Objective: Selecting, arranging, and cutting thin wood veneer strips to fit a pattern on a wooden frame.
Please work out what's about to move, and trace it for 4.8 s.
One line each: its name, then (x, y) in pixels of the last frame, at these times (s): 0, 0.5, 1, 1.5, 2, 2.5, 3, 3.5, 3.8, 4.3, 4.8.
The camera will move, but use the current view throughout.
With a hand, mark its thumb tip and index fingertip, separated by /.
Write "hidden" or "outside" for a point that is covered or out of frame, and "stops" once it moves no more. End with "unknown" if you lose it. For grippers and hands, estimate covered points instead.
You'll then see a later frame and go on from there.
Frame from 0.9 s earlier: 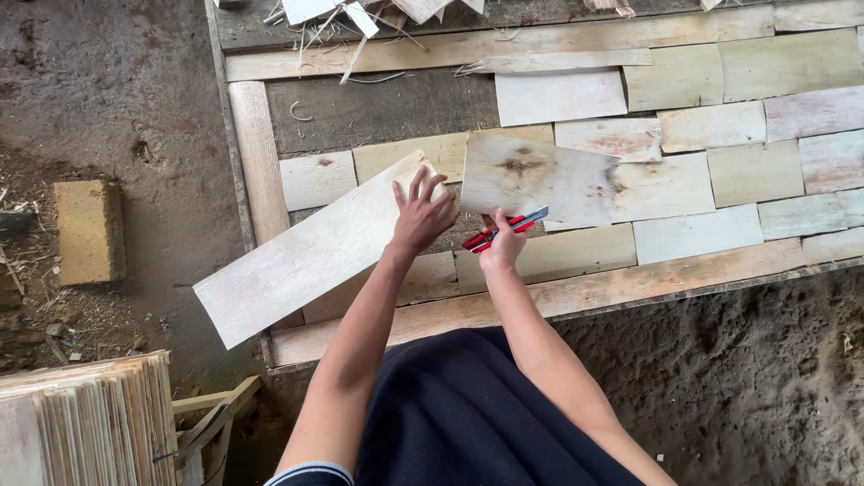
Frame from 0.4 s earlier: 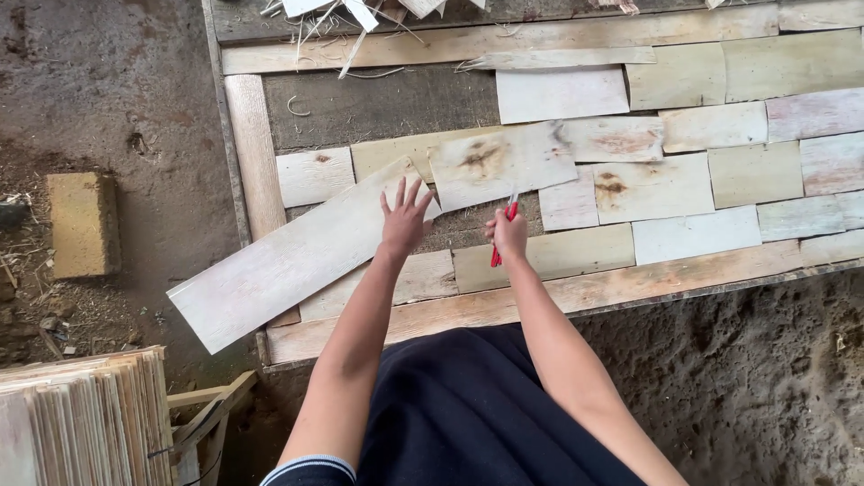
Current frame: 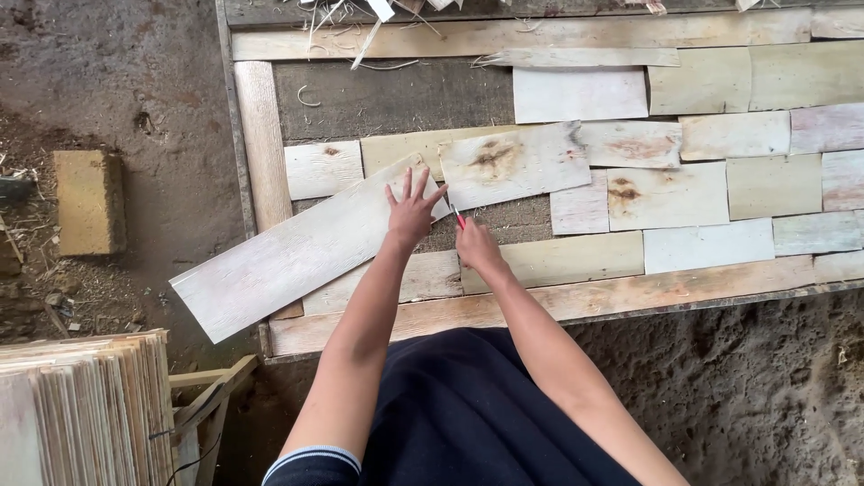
long pale veneer strip: (305, 248) (305, 248) (305, 248) (305, 248) (305, 248) (305, 248) (310, 250) (347, 237) (428, 222) (446, 222) (443, 219)
veneer piece with brown knot: (514, 165) (514, 165) (514, 165) (514, 165) (522, 169) (532, 52) outside stops
red utility knife: (460, 221) (458, 219) (462, 234) (497, 244) (506, 229) (526, 148) (473, 215) (496, 231) (564, 237) (580, 240) (586, 240)
left hand: (433, 221)/(446, 188) (429, 211)/(449, 188) (424, 211)/(450, 185) (451, 204)/(448, 146) (455, 167)/(459, 164) (422, 186)/(409, 171) (377, 267)/(354, 201) (399, 273)/(400, 204) (387, 237)/(366, 202) (329, 260)/(307, 246) (317, 242)/(304, 243)
right hand: (453, 228)/(461, 237) (455, 227)/(460, 234) (458, 246)/(460, 255) (488, 231)/(486, 236) (493, 210)/(496, 214) (512, 127)/(519, 139) (457, 213)/(458, 204) (477, 222)/(483, 219) (546, 226)/(555, 220) (561, 232)/(573, 226) (566, 233)/(576, 222)

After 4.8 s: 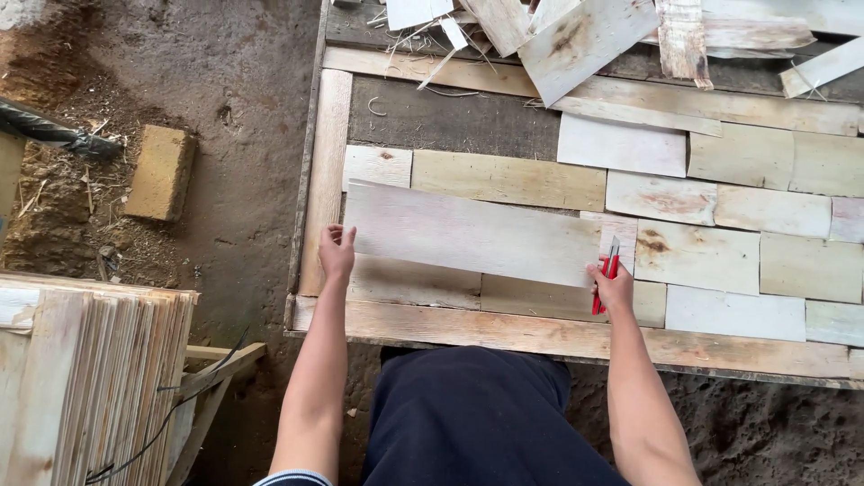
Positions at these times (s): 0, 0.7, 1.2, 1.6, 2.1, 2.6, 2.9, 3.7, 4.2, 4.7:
long pale veneer strip: (473, 234) (506, 196) (530, 211) (543, 207) (572, 194) (573, 180) (571, 163) (477, 143) (445, 169) (461, 207)
red utility knife: (606, 275) (583, 265) (585, 262) (588, 261) (568, 260) (570, 255) (572, 251) (524, 235) (517, 252) (521, 270)
left hand: (355, 229)/(343, 228) (364, 218)/(359, 214) (377, 197)/(385, 194) (387, 189)/(390, 190) (430, 227)/(428, 220) (435, 254)/(434, 245) (437, 276)/(436, 261) (441, 218)/(418, 191) (423, 214)/(414, 196) (437, 241)/(432, 229)
right hand: (588, 265)/(599, 257) (600, 244)/(589, 237) (580, 240)/(591, 244) (590, 241)/(596, 248) (557, 242)/(569, 243) (554, 240)/(573, 228) (552, 235)/(572, 222) (506, 228)/(512, 213) (496, 242)/(501, 230) (500, 264)/(503, 263)

